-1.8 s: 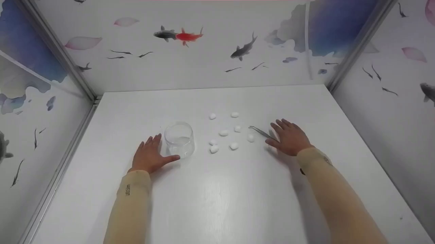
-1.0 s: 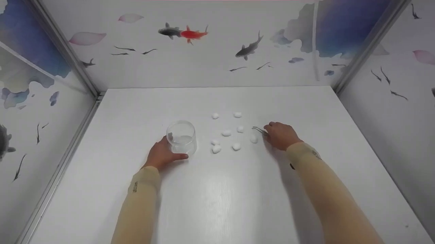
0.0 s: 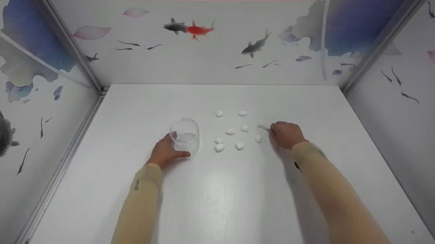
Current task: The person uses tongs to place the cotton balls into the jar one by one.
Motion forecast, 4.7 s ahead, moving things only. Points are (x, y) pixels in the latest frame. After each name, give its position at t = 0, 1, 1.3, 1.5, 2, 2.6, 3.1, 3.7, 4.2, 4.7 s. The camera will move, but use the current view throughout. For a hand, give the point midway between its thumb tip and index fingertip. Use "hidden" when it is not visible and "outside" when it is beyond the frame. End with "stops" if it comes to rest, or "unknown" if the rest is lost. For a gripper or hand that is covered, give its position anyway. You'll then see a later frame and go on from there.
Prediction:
metal tweezers: (270, 130) (271, 142) (270, 140) (270, 137) (234, 122) (204, 130) (232, 128) (254, 147) stops
white cotton ball: (258, 138) (258, 138) (258, 138) (258, 134) (221, 120) (190, 146) stops
right hand: (275, 133) (276, 145) (277, 143) (276, 141) (241, 125) (213, 131) (240, 131) (260, 148) stops

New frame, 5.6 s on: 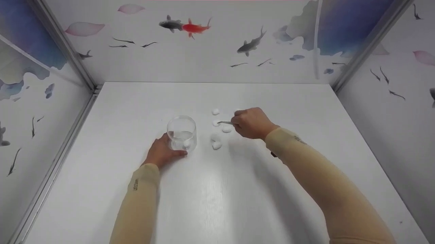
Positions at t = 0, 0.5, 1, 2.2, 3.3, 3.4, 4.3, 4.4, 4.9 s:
metal tweezers: (231, 123) (201, 126) (212, 124) (229, 144) (239, 139) (241, 139) (209, 119) (205, 121) (209, 124)
white cotton ball: (216, 123) (185, 127) (192, 141) (192, 141) (192, 141) (192, 141) (192, 141) (192, 141) hidden
white cotton ball: (217, 145) (217, 145) (217, 145) (217, 145) (226, 141) (228, 141) (194, 120) (190, 123) hidden
right hand: (237, 125) (209, 127) (221, 126) (237, 146) (247, 142) (248, 142) (217, 121) (212, 123) (217, 126)

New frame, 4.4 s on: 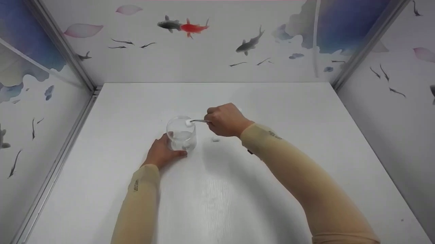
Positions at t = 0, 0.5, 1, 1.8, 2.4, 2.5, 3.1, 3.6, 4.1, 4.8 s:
metal tweezers: (204, 121) (208, 124) (234, 129) (236, 136) (229, 138) (229, 137) (236, 132) (225, 120) (202, 123) (217, 122)
white cotton ball: (215, 138) (215, 138) (215, 138) (215, 138) (215, 138) (216, 139) (223, 133) (211, 121) (187, 126) (186, 131)
right hand: (212, 123) (216, 126) (241, 132) (243, 138) (235, 140) (235, 140) (242, 134) (231, 122) (211, 125) (225, 124)

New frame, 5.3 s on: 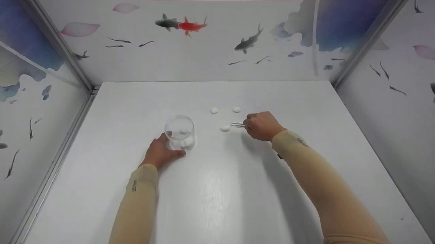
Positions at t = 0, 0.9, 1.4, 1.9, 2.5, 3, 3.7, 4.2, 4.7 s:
metal tweezers: (243, 125) (238, 127) (238, 128) (237, 127) (236, 127) (233, 121) (197, 124) (199, 127) (223, 120)
white cotton ball: (225, 128) (225, 128) (225, 128) (225, 128) (225, 128) (221, 122) (184, 126) hidden hidden
right hand: (249, 128) (244, 131) (245, 131) (243, 130) (243, 129) (239, 124) (206, 126) (208, 129) (230, 122)

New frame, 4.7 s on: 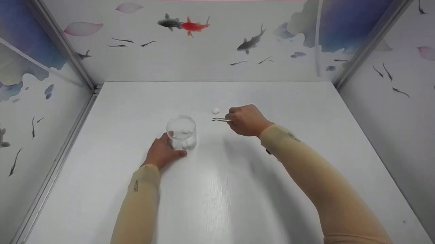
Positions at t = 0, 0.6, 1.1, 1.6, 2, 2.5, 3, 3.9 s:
metal tweezers: (225, 120) (254, 122) (253, 126) (252, 126) (252, 125) (253, 125) (251, 123) (219, 119)
white cotton ball: hidden (241, 125) (241, 125) (241, 125) (241, 125) (241, 124) (240, 121) (207, 118)
right hand: (232, 122) (259, 125) (258, 128) (257, 128) (258, 127) (258, 127) (256, 125) (227, 120)

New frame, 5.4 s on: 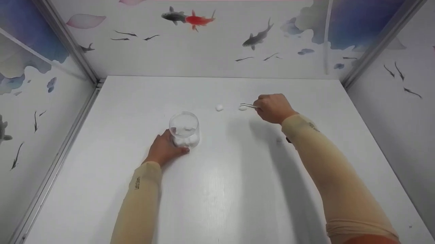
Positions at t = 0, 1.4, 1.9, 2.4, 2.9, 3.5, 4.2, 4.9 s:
metal tweezers: (253, 106) (253, 109) (252, 109) (235, 111) (208, 116) (202, 123) (224, 111) (248, 110)
white cotton ball: (243, 107) (242, 108) (241, 109) (222, 111) (195, 115) (189, 126) hidden hidden
right hand: (259, 109) (259, 110) (257, 111) (242, 114) (216, 117) (211, 123) (231, 114) (254, 113)

